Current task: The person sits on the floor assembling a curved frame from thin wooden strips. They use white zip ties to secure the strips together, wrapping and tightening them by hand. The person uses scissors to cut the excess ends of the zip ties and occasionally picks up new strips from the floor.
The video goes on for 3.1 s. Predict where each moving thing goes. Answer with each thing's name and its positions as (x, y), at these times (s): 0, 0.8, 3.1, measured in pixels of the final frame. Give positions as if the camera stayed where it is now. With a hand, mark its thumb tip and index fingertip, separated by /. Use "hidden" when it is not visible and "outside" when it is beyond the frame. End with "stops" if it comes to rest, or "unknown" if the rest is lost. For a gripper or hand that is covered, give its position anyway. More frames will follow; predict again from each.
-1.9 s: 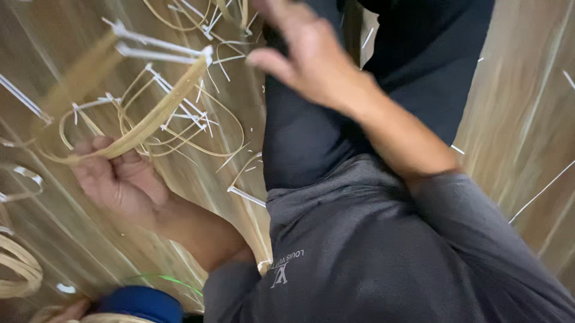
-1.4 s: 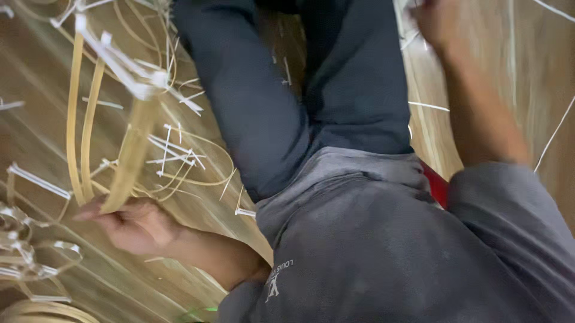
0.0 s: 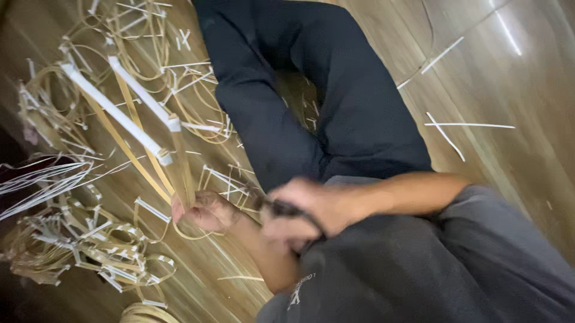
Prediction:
curved wooden strip frame with white crossbars: (144, 139) (122, 146) (207, 191)
black-handled scissors: (280, 212) (209, 191) hidden
left hand: (175, 210)/(174, 215) (183, 219)/(185, 226) (215, 214)/(218, 203)
right hand: (278, 229)/(277, 219) (196, 221)/(192, 229) (221, 170)/(214, 165)

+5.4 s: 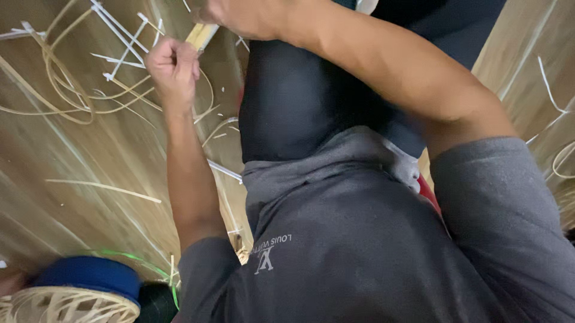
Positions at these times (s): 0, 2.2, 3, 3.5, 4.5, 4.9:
curved wooden strip frame with white crossbars: (199, 38) (193, 34) (145, 19) (207, 52) (194, 48) (201, 42)
left hand: (190, 41)/(192, 56) (182, 34)/(186, 52) (108, 44)/(111, 28) (195, 29)/(194, 14) (186, 54)/(189, 59) (186, 42)/(191, 55)

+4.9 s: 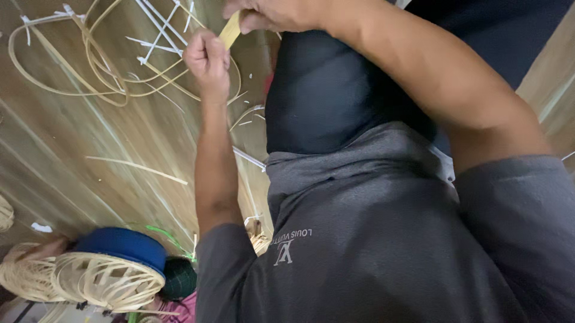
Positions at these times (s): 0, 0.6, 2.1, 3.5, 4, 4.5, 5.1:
curved wooden strip frame with white crossbars: (229, 31) (234, 33) (247, 39) outside outside outside outside
left hand: (215, 32)/(220, 44) (226, 38)/(230, 47) (237, 41)/(245, 55) (168, 28)/(183, 46) (198, 34)/(211, 52) (223, 8)/(235, 24) outside/(343, 14)
right hand: (239, 32)/(228, 19) (244, 38)/(234, 28) (257, 25)/(268, 16) unknown

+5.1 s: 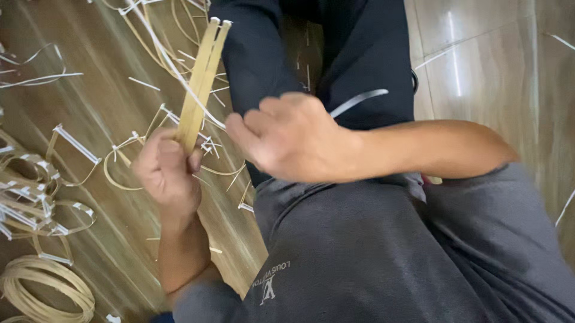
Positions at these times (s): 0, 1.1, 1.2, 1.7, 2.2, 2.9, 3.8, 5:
curved wooden strip frame with white crossbars: (198, 90) (232, 92) (242, 94) (244, 93) (253, 96) (298, 135) (278, 75) (246, 100)
long white plastic tie strip: (225, 127) (257, 141) (246, 145) (238, 134) (234, 133) (243, 154) (221, 105) (211, 131)
left hand: (170, 140)/(190, 138) (192, 132)/(207, 147) (204, 133)/(217, 150) (210, 129)/(222, 145) (208, 126)/(217, 144) (236, 154)/(246, 169) (246, 147)/(258, 146) (191, 122)/(201, 137)
right hand: (245, 139)/(243, 127) (272, 163)/(264, 130) (247, 163)/(239, 143) (236, 141)/(235, 150) (232, 140)/(234, 147) (207, 111)/(204, 101) (239, 141)/(227, 122) (249, 168)/(236, 165)

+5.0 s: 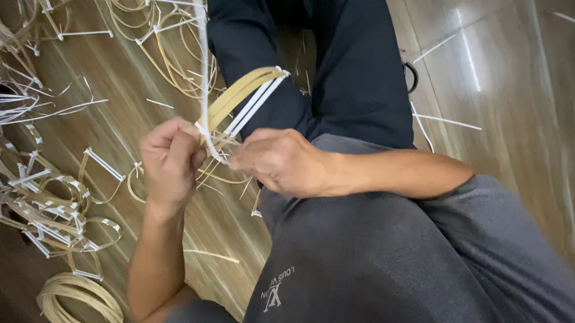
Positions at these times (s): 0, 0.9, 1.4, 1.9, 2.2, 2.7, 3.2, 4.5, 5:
curved wooden strip frame with white crossbars: (241, 103) (109, 59) (206, 80) (274, 123) (208, 83) (187, 67) (204, 80) (263, 115) (191, 68)
long white plastic tie strip: (208, 135) (127, 82) (199, 139) (191, 139) (169, 123) (179, 108) (197, 158) (177, 136) (194, 115)
left hand: (191, 128)/(201, 141) (50, 73)/(66, 85) (163, 116)/(177, 136) (216, 162)/(234, 161) (202, 140)/(215, 135) (236, 133)/(229, 133) (176, 131)/(187, 141) (210, 154)/(224, 156) (224, 135)/(228, 135)
right hand: (246, 167)/(233, 165) (294, 238)/(282, 220) (213, 151)/(212, 158) (179, 129)/(174, 124) (220, 141)/(200, 114) (218, 151)/(211, 139) (237, 142)/(232, 136) (166, 125)/(167, 115) (249, 143)/(227, 111)

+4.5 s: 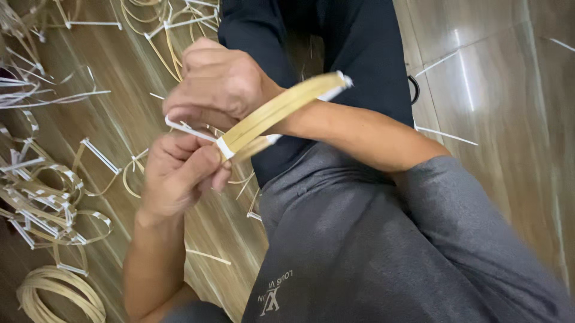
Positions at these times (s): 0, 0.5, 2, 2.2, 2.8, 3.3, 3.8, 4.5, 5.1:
curved wooden strip frame with white crossbars: (274, 117) (207, 67) (193, 60) (218, 74) (283, 135) (216, 76) (224, 77) (223, 99) (249, 111)
long white plastic tie strip: (189, 130) (205, 112) (244, 84) (216, 131) (208, 141) (168, 116) (241, 151) (234, 98) (220, 135)
left hand: (219, 151)/(232, 154) (232, 134)/(236, 135) (163, 105)/(165, 125) (203, 120)/(196, 134) (233, 165)/(249, 164) (244, 143)/(249, 144) (205, 120)/(211, 127) (176, 111)/(179, 123) (219, 142)/(214, 148)
right hand: (181, 118)/(182, 108) (261, 142)/(246, 107) (260, 151)/(246, 116) (225, 146)/(222, 133) (186, 135)/(171, 123) (252, 155)/(236, 123) (252, 149)/(244, 141) (315, 197)/(294, 159) (234, 157)/(232, 155)

